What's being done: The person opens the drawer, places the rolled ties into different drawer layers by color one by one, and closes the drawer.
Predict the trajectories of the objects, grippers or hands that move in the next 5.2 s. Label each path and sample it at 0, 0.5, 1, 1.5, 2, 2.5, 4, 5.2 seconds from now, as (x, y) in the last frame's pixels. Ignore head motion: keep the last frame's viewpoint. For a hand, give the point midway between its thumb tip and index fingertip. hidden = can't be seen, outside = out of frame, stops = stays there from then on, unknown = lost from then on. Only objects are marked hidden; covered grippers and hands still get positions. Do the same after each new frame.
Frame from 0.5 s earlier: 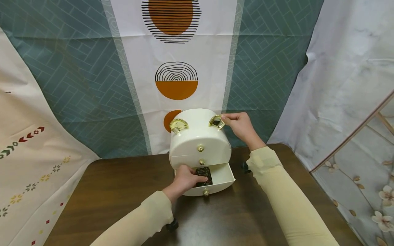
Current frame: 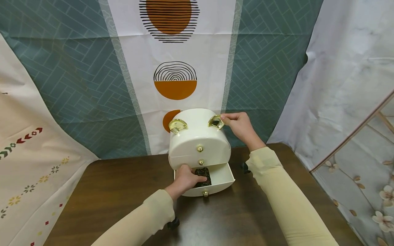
left hand: (197, 179) (195, 180) (197, 174) (207, 193) (207, 194) (205, 192) (204, 185) unknown

